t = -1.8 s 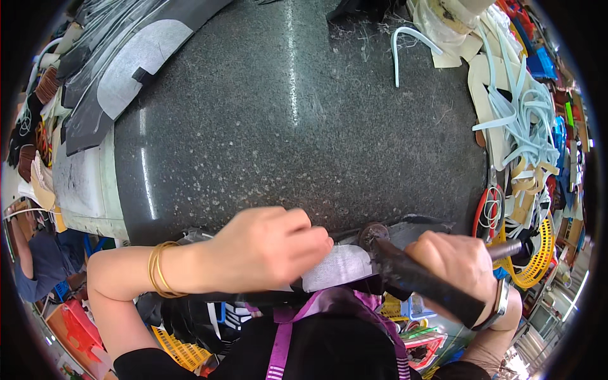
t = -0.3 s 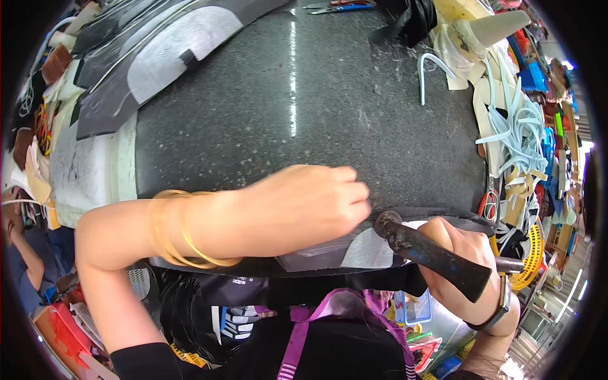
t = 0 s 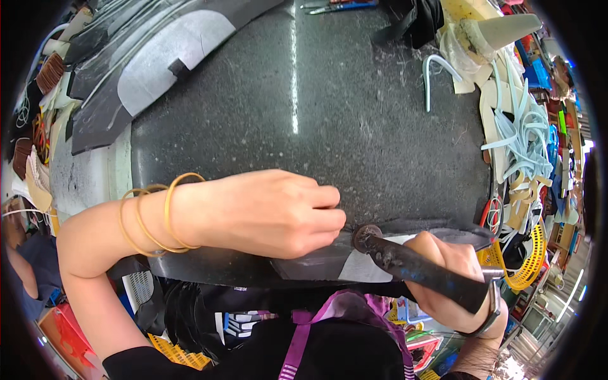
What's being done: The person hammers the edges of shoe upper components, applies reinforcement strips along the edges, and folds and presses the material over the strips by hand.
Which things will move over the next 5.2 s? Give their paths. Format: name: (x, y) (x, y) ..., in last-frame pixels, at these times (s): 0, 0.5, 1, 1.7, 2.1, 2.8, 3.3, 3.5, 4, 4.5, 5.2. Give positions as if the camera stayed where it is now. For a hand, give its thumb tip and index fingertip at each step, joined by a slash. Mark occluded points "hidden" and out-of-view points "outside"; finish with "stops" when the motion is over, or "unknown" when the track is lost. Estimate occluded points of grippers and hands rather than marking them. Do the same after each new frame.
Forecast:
cobbler's hammer with wooden handle: (413, 264) (382, 274) (375, 263) (402, 102) (406, 95) stops
black and gray shoe upper: (356, 256) (367, 246) (340, 259) (370, 223) (342, 247) (391, 213) (401, 215) (403, 216) (385, 217) (382, 208) (373, 236)
light blue reinforcement strip: hidden hidden hidden hidden hidden hidden hidden (507, 126) (462, 314) (375, 270) (374, 254)
left hand: (306, 239)/(312, 228) (283, 242)/(298, 222) (287, 252)/(295, 233) (360, 267)/(378, 251) (325, 299)/(343, 288) (371, 282)/(382, 274) (354, 312)/(368, 307) (350, 311)/(360, 305) (306, 249)/(324, 226) (316, 284)/(326, 245) (307, 280)/(318, 250)
right hand: (399, 277)/(405, 263) (380, 272)/(382, 262) (363, 274)/(373, 244) (396, 163)/(399, 119) (476, 168)/(470, 158) (493, 119)/(495, 120) (500, 120)/(506, 120) (493, 130)/(498, 127) (451, 314)/(440, 312) (337, 234)/(337, 240) (395, 268)/(403, 269)

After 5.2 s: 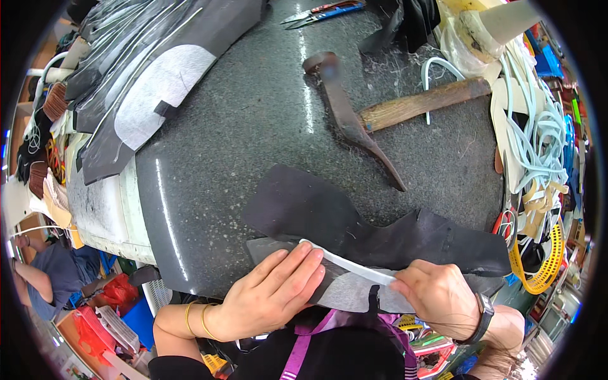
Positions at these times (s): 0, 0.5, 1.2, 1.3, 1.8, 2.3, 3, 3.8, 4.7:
black and gray shoe upper: (371, 255) (371, 248) (344, 253) (343, 254) (353, 252) (344, 247) (343, 246) (340, 251) (340, 264)
light blue reinforcement strip: (371, 274) (368, 261) (353, 269) (353, 273) (356, 267) (345, 261) (327, 259) (321, 262) (315, 264)
left hand: (305, 296)/(314, 269) (347, 300)/(355, 272) (367, 315)/(381, 295) (370, 317)/(383, 297) (393, 313)/(417, 296) (390, 315)/(413, 281) (403, 309)/(434, 273) (407, 307)/(416, 278) (298, 324)/(323, 288)
right hand: (391, 288)/(401, 288) (388, 270)/(407, 279) (422, 302)/(438, 302) (424, 301)/(438, 303) (437, 281)/(449, 283) (438, 251)/(453, 235) (449, 260)/(447, 248) (452, 284)/(450, 270) (413, 307)/(407, 296)

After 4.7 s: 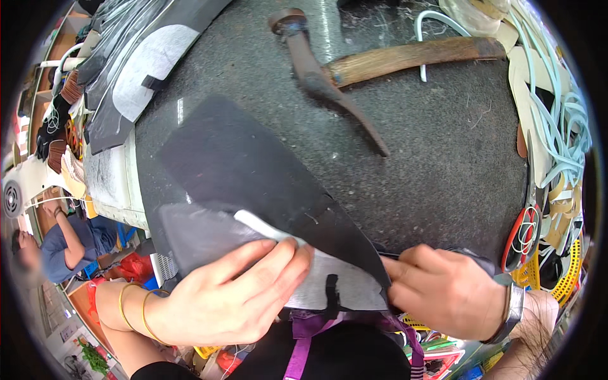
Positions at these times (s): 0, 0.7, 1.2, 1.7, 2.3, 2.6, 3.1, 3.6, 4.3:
black and gray shoe upper: (318, 242) (322, 256) (309, 253) (309, 249) (344, 261) (344, 259) (340, 262) (347, 257) (333, 283)
left hand: (265, 303)/(295, 267) (266, 250)/(265, 239) (239, 237)/(250, 221) (217, 264)/(238, 241) (341, 268)/(341, 257) (336, 289)/(341, 269) (305, 308)/(311, 287) (358, 317)/(355, 282) (411, 290)/(417, 282)
right hand: (402, 307)/(396, 292) (317, 278)/(314, 257) (304, 297)/(304, 293) (298, 294)/(294, 286) (376, 311)/(357, 290) (384, 318)/(369, 280) (409, 305)/(400, 276) (427, 296)/(432, 268) (459, 270)/(464, 265)

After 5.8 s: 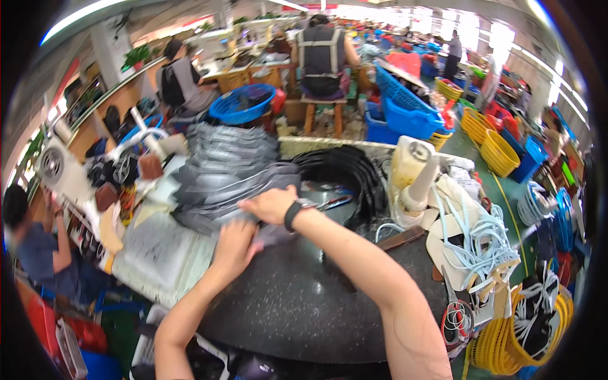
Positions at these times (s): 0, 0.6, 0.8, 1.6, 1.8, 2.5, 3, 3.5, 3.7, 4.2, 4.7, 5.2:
cobbler's hammer with wooden handle: (385, 244) (372, 280) (409, 333) (406, 323) (405, 325) (388, 335) (372, 344) (356, 347) (337, 354) (297, 355) (369, 343) (338, 356)
black and gray shoe upper: (257, 214) (304, 352) (308, 342) (305, 339) (314, 346) (316, 347) (309, 349) (312, 354) (310, 355) (281, 355) (341, 347) (345, 339)
left hand: (261, 248)/(255, 232) (334, 354)/(330, 343) (333, 334)/(337, 318) (351, 323)/(357, 317) (346, 330)/(356, 321) (320, 336)/(334, 327) (302, 341)/(313, 331) (289, 348)/(298, 337) (282, 351)/(293, 338) (263, 346)/(257, 340) (305, 341)/(308, 336) (280, 330)/(292, 315)
right hand: (245, 214)/(256, 207) (344, 289)/(346, 281) (394, 349)/(383, 319) (395, 330)/(399, 319) (395, 327)/(400, 317) (376, 332)/(386, 326) (364, 343)/(370, 329) (339, 346)/(344, 335) (328, 353)/(333, 338) (298, 351)/(304, 339) (354, 347)/(361, 335) (330, 358)/(332, 346)

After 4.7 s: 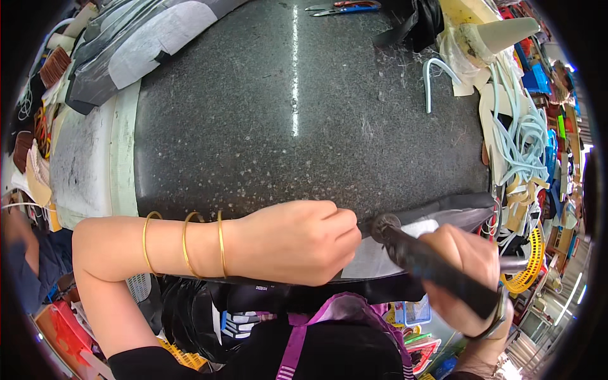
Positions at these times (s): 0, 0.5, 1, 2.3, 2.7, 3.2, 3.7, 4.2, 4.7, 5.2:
cobbler's hammer with wooden handle: (426, 261) (382, 284) (381, 255) (417, 109) stops
black and gray shoe upper: (372, 252) (385, 245) (355, 253) (377, 217) (388, 212) (378, 204) (390, 232) (373, 217) (356, 221) (368, 233)
light blue reinforcement strip: hidden hidden hidden hidden (513, 91) (538, 229) hidden (386, 256) (341, 223) (374, 235)
light blue reinforcement strip: hidden hidden hidden hidden (477, 83) (473, 168) (372, 103) (361, 56) stops
left hand: (321, 252)/(326, 242) (277, 238)/(295, 211) (275, 256)/(289, 235) (354, 288)/(386, 275) (376, 280)/(396, 258) (314, 244)/(334, 213) (459, 86)/(460, 50) (320, 271)/(327, 233) (320, 276)/(321, 231) (316, 282)/(322, 238)
right hand: (409, 273)/(423, 257) (367, 285)/(374, 271) (362, 267)/(366, 248) (491, 139)/(493, 136) (509, 101)/(512, 102) (527, 257)/(507, 251) unknown

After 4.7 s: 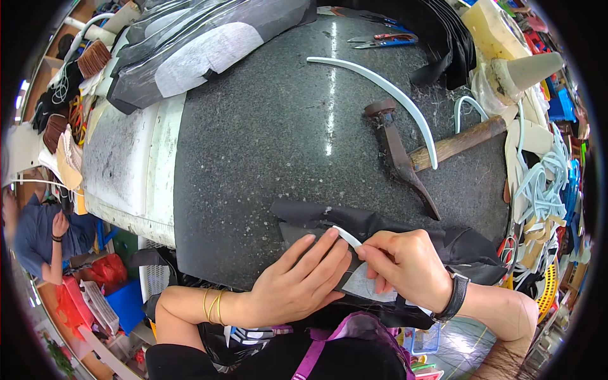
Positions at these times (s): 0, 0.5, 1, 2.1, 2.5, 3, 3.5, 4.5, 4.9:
black and gray shoe upper: (375, 249) (385, 260) (385, 259) (366, 258) (366, 256) (369, 256) (383, 262) (381, 277) (377, 276)
light blue reinforcement strip: (361, 249) (390, 263) (393, 258) (370, 263) (374, 263) (368, 262) (362, 265) (317, 249) (341, 275)
left hand: (335, 295)/(342, 255) (330, 301)/(342, 261) (363, 292)/(377, 268) (370, 305)/(390, 287) (390, 308)/(411, 288) (403, 302)/(429, 286) (403, 307)/(426, 293) (371, 318)/(387, 298) (362, 334)/(379, 297)
right hand: (360, 256)/(367, 263) (413, 281)/(422, 279) (410, 268)/(420, 272) (437, 287)/(451, 288) (449, 278)/(455, 282) (466, 253)/(477, 242) (461, 274)/(468, 263) (444, 296)/(446, 286) (436, 311)/(433, 293)

